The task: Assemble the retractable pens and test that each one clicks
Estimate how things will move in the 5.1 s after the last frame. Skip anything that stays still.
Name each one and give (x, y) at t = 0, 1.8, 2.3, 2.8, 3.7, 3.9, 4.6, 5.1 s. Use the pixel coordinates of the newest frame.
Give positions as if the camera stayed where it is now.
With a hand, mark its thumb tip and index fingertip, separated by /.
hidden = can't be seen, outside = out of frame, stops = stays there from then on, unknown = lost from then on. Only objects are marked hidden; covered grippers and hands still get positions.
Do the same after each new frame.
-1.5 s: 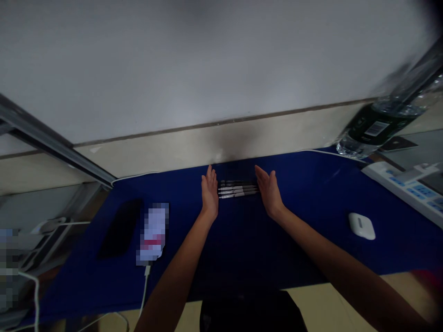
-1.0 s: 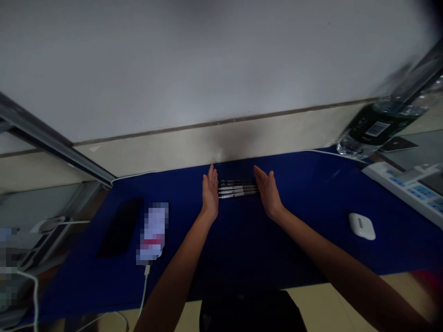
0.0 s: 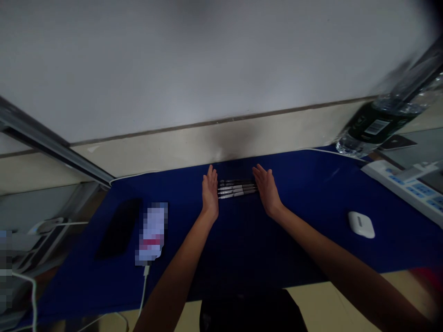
left hand: (204, 175)/(211, 165) (219, 179)/(219, 172) (237, 188)/(238, 186) (242, 195)/(243, 194) (247, 199)/(244, 196) (248, 201)/(244, 198) (238, 191)/(241, 185) (244, 194)/(245, 190)

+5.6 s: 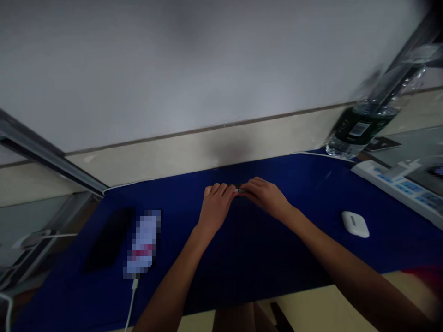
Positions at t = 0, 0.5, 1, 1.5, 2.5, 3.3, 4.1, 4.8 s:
left hand: (237, 194)/(236, 191) (236, 193)/(235, 190) (237, 196)/(235, 191) (238, 197)/(236, 192) (226, 191)/(226, 194) (212, 187)/(217, 192) (225, 187)/(223, 194) (227, 188)/(225, 194)
right hand: (243, 193)/(244, 194) (245, 186)/(245, 193) (247, 186)/(250, 198) (243, 190)/(249, 200) (253, 177)/(252, 179) (256, 182)/(257, 183) (261, 176)/(264, 182) (258, 184)/(254, 176)

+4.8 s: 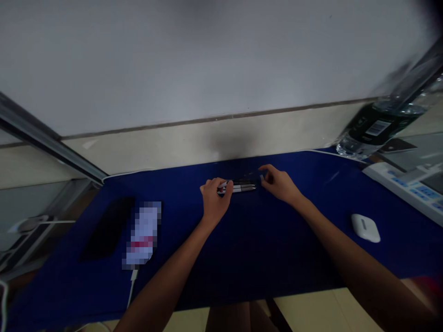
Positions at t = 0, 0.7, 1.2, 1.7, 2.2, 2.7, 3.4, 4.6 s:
small translucent grey pen cap: (262, 173) (259, 185) (257, 184) (253, 183) (256, 183) (253, 182) stops
right hand: (263, 180)/(259, 172) (262, 175)/(260, 171) (256, 175)/(258, 190) (253, 180)/(254, 185) (254, 178)/(256, 189) (253, 180)/(254, 186) (254, 179)/(252, 183) (252, 181)/(252, 181)

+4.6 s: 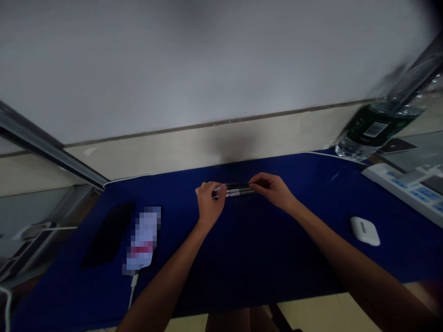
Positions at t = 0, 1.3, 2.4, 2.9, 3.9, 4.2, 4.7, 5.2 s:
small translucent grey pen cap: (251, 185) (252, 186) (253, 186) (251, 185) (246, 190) (268, 187) (263, 186) (258, 182)
left hand: (224, 185)/(224, 191) (224, 186)/(225, 191) (225, 187)/(225, 192) (225, 187)/(225, 192) (239, 193)/(235, 193) (232, 188)/(229, 190) stops
right hand: (251, 186)/(250, 186) (251, 186)/(251, 185) (252, 182)/(254, 190) (251, 185)/(252, 185) (245, 192)/(245, 194) (268, 170)/(273, 181) (263, 181)/(266, 183) (267, 185)/(265, 183)

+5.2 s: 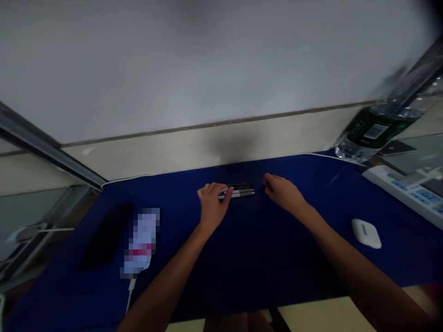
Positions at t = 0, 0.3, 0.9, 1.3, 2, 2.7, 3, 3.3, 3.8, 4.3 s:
small translucent grey pen cap: (258, 183) (254, 180) (251, 185) (245, 192) hidden hidden hidden hidden hidden hidden
left hand: (231, 189)/(228, 190) (232, 189)/(229, 190) (234, 190)/(231, 192) (240, 196)/(237, 193) (242, 197)/(242, 192) (240, 195)/(239, 193) (243, 197)/(241, 190) (240, 195)/(239, 194) (242, 196)/(241, 190) (243, 197)/(244, 192)
right hand: (267, 186)/(265, 184) (260, 183)/(257, 178) (255, 187)/(250, 183) (248, 194)/(243, 191) (248, 192)/(244, 191) (247, 194)/(250, 196) (250, 190)/(256, 200) (246, 197)/(249, 200) (247, 195)/(252, 202) (248, 194)/(252, 200)

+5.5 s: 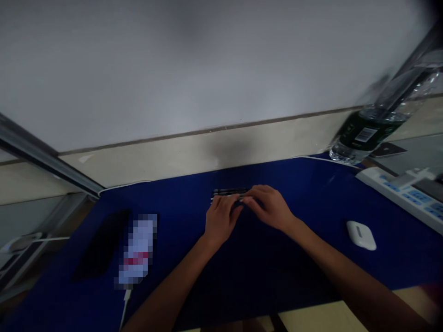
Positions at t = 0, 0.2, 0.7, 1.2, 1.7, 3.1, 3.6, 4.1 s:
white retractable pen with grey grip: (242, 198) (279, 182) (265, 190) (266, 191) (266, 193) (273, 197) stops
left hand: (238, 205)/(237, 197) (242, 208)/(242, 203) (248, 214)/(246, 212) stops
right hand: (245, 198)/(247, 203) (296, 166)/(282, 190) (281, 169)/(278, 185) (282, 168)/(281, 183) (281, 170)/(281, 186) (287, 174)/(288, 191) (284, 174)/(286, 190) (282, 174)/(285, 189)

